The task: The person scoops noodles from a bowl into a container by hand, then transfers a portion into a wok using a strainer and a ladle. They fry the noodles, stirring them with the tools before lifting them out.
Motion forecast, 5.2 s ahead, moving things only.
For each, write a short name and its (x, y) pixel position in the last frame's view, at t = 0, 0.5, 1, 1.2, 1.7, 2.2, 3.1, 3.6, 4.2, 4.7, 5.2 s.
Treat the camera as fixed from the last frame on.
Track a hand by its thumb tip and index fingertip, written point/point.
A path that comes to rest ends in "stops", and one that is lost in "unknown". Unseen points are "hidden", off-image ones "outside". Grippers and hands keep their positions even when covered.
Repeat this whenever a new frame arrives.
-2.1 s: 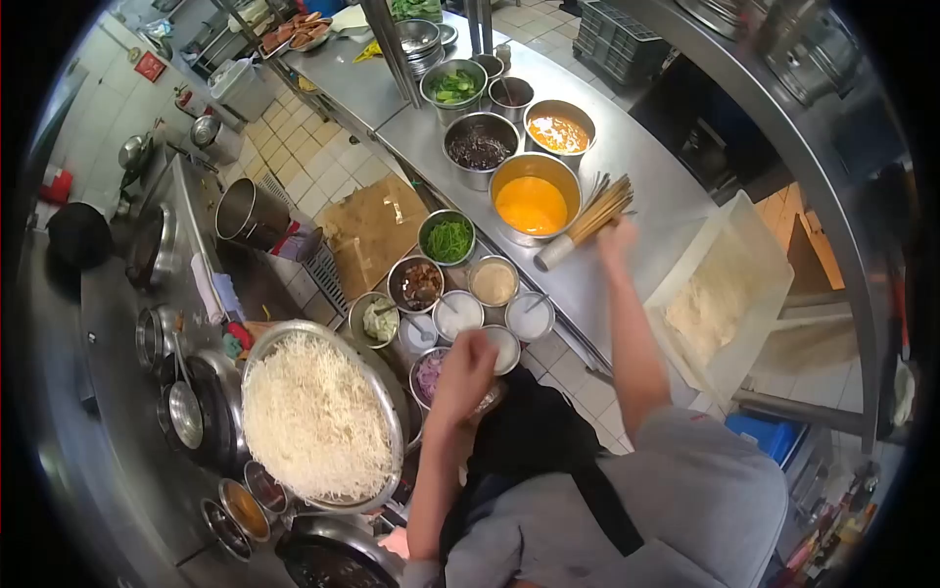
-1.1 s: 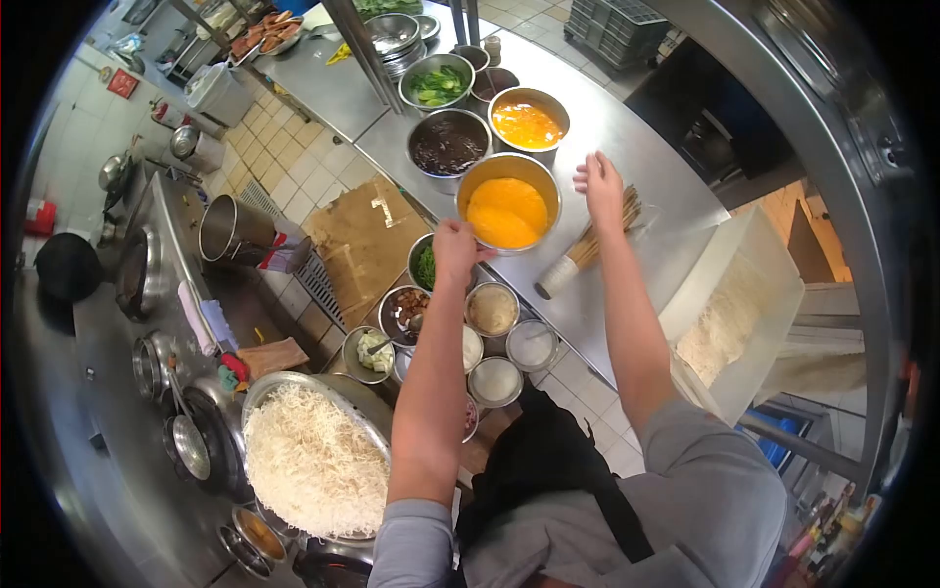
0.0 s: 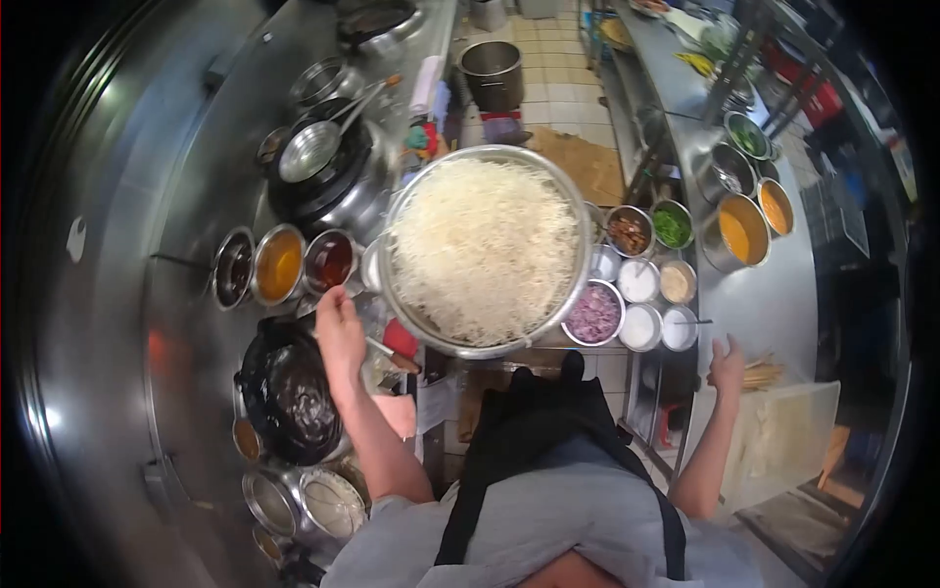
large steel bowl of noodles: (485, 250) (482, 249) (483, 250) (482, 250) (480, 244) (750, 246) (798, 304) (806, 300) stops
white wiping cloth: (436, 401) (436, 401) (436, 401) (436, 401) (436, 401) (436, 401) (436, 401) (436, 401) (431, 410) (433, 427) hidden
left hand: (343, 300)/(342, 291) (395, 309)/(398, 312) (404, 314)/(404, 316) (403, 313)/(404, 314) (380, 312)/(374, 295) (664, 257)/(652, 225) (784, 280)/(780, 274) (734, 312)/(722, 304) (427, 414)/(430, 412) (433, 430)/(431, 417) (473, 470)/(477, 467)
right hand: (715, 341)/(727, 339) (592, 218)/(599, 216) (587, 212)/(590, 218) (583, 204)/(584, 211) (597, 192)/(587, 201) (836, 259)/(823, 253) (834, 366)/(829, 375) (828, 323)/(817, 304) (500, 420)/(495, 403) (439, 432)/(444, 425) (407, 525)/(411, 513)

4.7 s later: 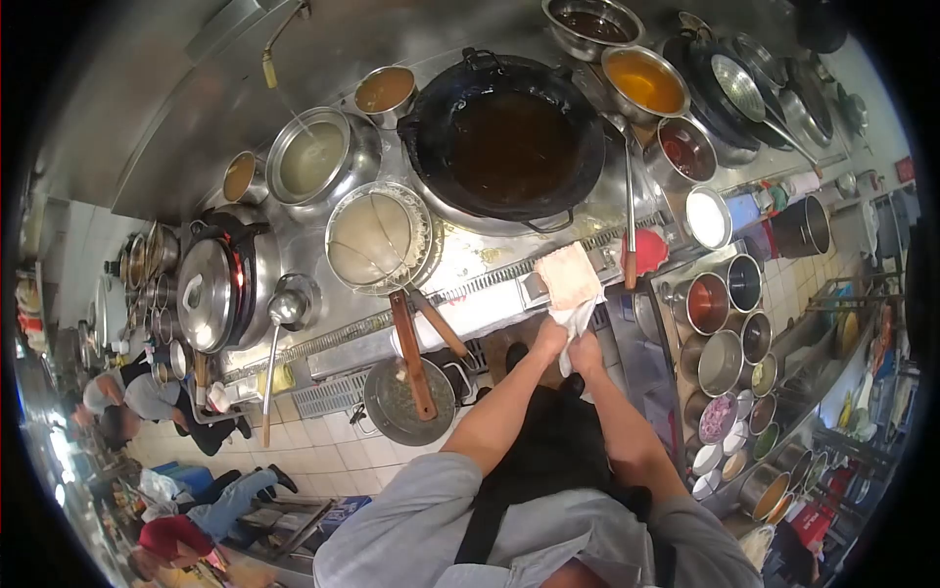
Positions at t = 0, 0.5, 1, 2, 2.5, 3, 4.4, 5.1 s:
fine mesh strainer with light wooden handle: (370, 238) (370, 238) (353, 216) (805, 490) (837, 472) (666, 54) (812, 471) (788, 555)
long steel ladle: (615, 126) (615, 126) (615, 126) (615, 126) (615, 126) (612, 128) outside outside
white wiping cloth: (573, 326) hidden hidden hidden (719, 431) hidden hidden hidden
left hand: (563, 325)/(569, 313) (540, 388)/(541, 388) (544, 382)/(545, 382) (715, 538)/(710, 535) (746, 528)/(746, 524) (706, 301)/(706, 284) (774, 483)/(771, 483) (761, 536)/(762, 530)
right hand: (571, 336)/(573, 334) (445, 362)/(448, 349) (484, 353)/(490, 339) (708, 576)/(712, 565) (737, 534)/(739, 516) (634, 293)/(636, 295) outside outside

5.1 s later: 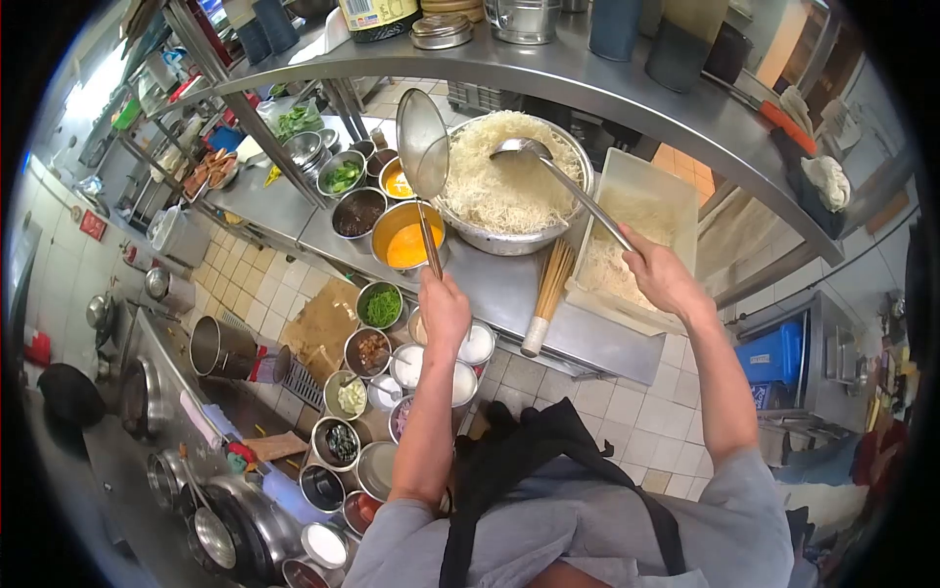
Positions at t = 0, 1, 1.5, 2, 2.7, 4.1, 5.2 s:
fine mesh strainer with light wooden handle: (421, 143) (441, 143) (439, 147) (437, 147) (431, 128) (450, 135) (435, 137)
long steel ladle: (520, 151) (483, 150) (483, 163) (468, 142) (457, 71) (490, 112) (481, 74)
left hand: (447, 274)/(441, 276) (461, 273)/(453, 272) (457, 275)/(449, 273) (456, 273)/(450, 272) (446, 252)/(440, 251) (456, 247)/(446, 240) (452, 262)/(444, 260)
right hand: (631, 252)/(625, 224) (620, 176)/(606, 171) (600, 170)/(588, 171) (620, 174)/(605, 165) (658, 206)/(651, 188) (590, 199)/(585, 181) (624, 219)/(616, 195)

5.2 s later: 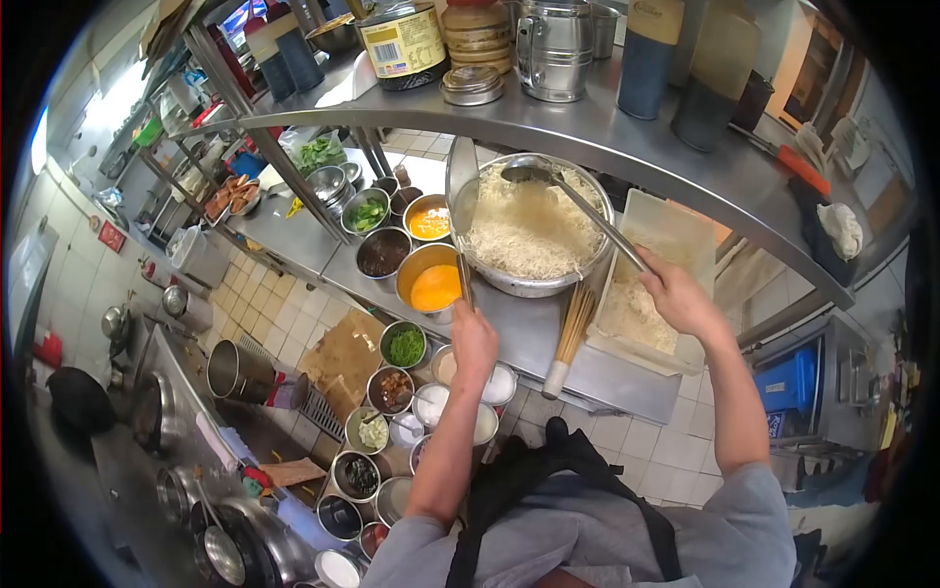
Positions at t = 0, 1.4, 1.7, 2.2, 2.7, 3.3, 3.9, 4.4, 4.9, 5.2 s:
fine mesh strainer with light wooden handle: (463, 187) (467, 188) (469, 189) (474, 194) (485, 188) (489, 186) (498, 187) (492, 176) (470, 181) (470, 182)
long steel ladle: (529, 172) (534, 162) (524, 173) (507, 212) (543, 195) (585, 197) (573, 205) (561, 172) (537, 178) (537, 173)
left hand: (478, 311)/(471, 309) (484, 300)/(474, 294) (482, 300)/(472, 294) (496, 315)/(487, 308) (497, 311)/(488, 304) (495, 310)/(486, 304) (502, 312)/(493, 308) (496, 288)/(489, 288) (482, 298)/(476, 298) (485, 303)/(477, 299)
right hand: (646, 275)/(639, 249) (627, 247)/(617, 223) (615, 250)/(606, 227) (627, 310)/(619, 291) (640, 282)/(635, 257) (694, 297)/(685, 268) (631, 294)/(629, 279) (618, 287)/(619, 261) (612, 289)/(612, 264) (609, 284)/(611, 260)

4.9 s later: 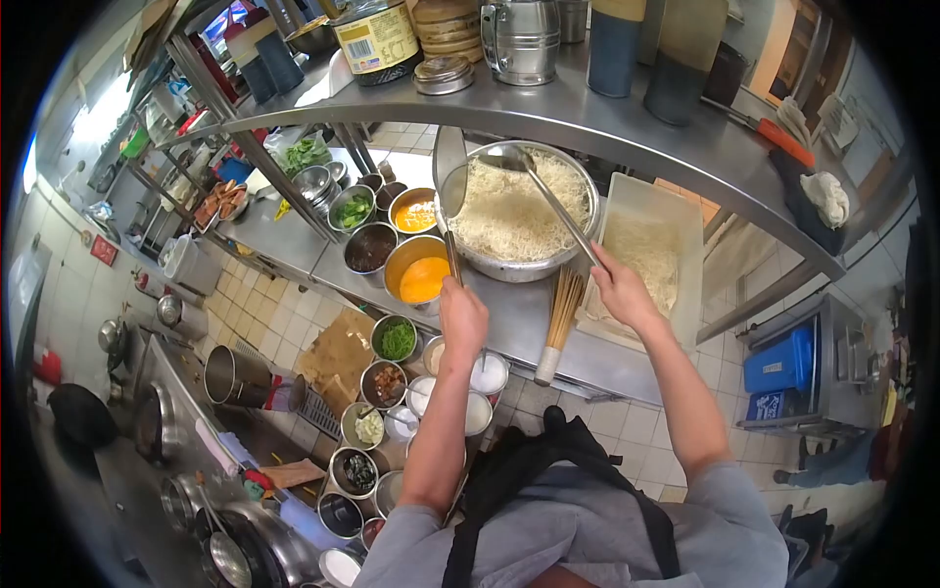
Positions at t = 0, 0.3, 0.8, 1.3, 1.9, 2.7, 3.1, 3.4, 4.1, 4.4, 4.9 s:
fine mesh strainer with light wooden handle: (449, 171) (449, 171) (417, 166) (418, 172) (469, 173) (333, 539) outside outside outside outside outside
long steel ladle: (505, 157) (507, 154) (476, 164) (480, 171) (513, 188) (532, 294) outside outside outside outside hidden
left hand: (467, 285)/(460, 286) (470, 290)/(462, 286) (445, 283)/(438, 281) (444, 294)/(437, 294) (483, 295)/(474, 293) (477, 573)/(469, 565) outside outside outside outside outside
right hand: (596, 270)/(595, 245) (593, 265)/(594, 242) (578, 264)/(575, 235) (601, 269)/(594, 239) (607, 296)/(603, 267) (607, 313)/(596, 318) (516, 542)/(507, 540) outside outside outside outside

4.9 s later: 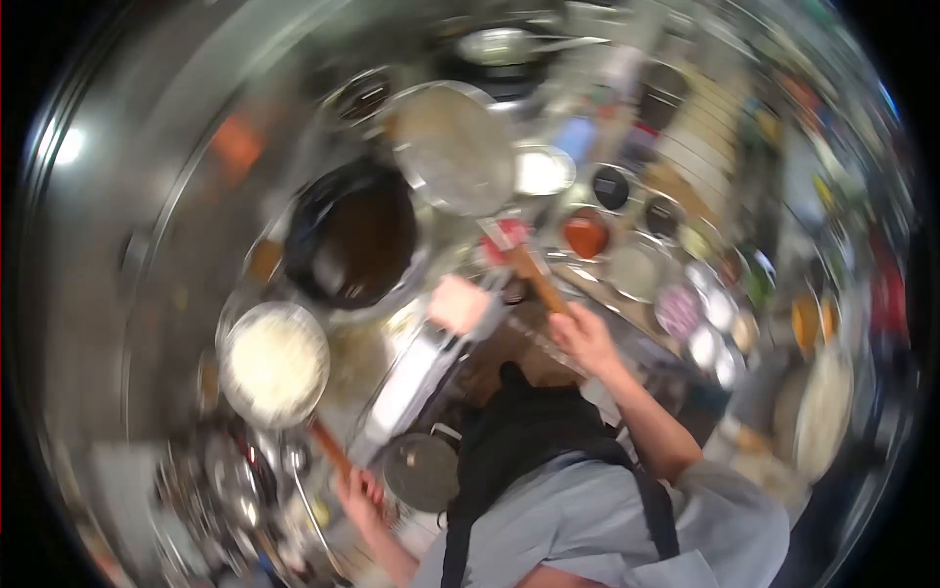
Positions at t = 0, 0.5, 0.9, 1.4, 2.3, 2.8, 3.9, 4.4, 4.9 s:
fine mesh strainer with light wooden handle: (452, 148) (831, 280) (862, 437) (855, 438) (859, 437) (854, 442) (868, 466) (876, 424) (870, 406)
wire skimmer with reddish wooden handle: (275, 365) (642, 199) (864, 375) (864, 396) (851, 405) (855, 406) (881, 360) stops
left hand: (354, 470)/(353, 468) (593, 406)/(591, 388) (810, 389)/(808, 385) (837, 366)/(839, 361) (801, 359)/(822, 359) (802, 366)/(825, 361) (839, 368)/(849, 356) (833, 369)/(844, 355) (827, 372)/(838, 360)
right hand: (555, 318)/(555, 325) (754, 421)/(753, 412) (803, 484)/(804, 481) (819, 482)/(816, 478) (821, 479)/(817, 476) (817, 487)/(814, 483) (828, 500)/(839, 501) (823, 471)/(833, 472) (811, 465)/(820, 467)

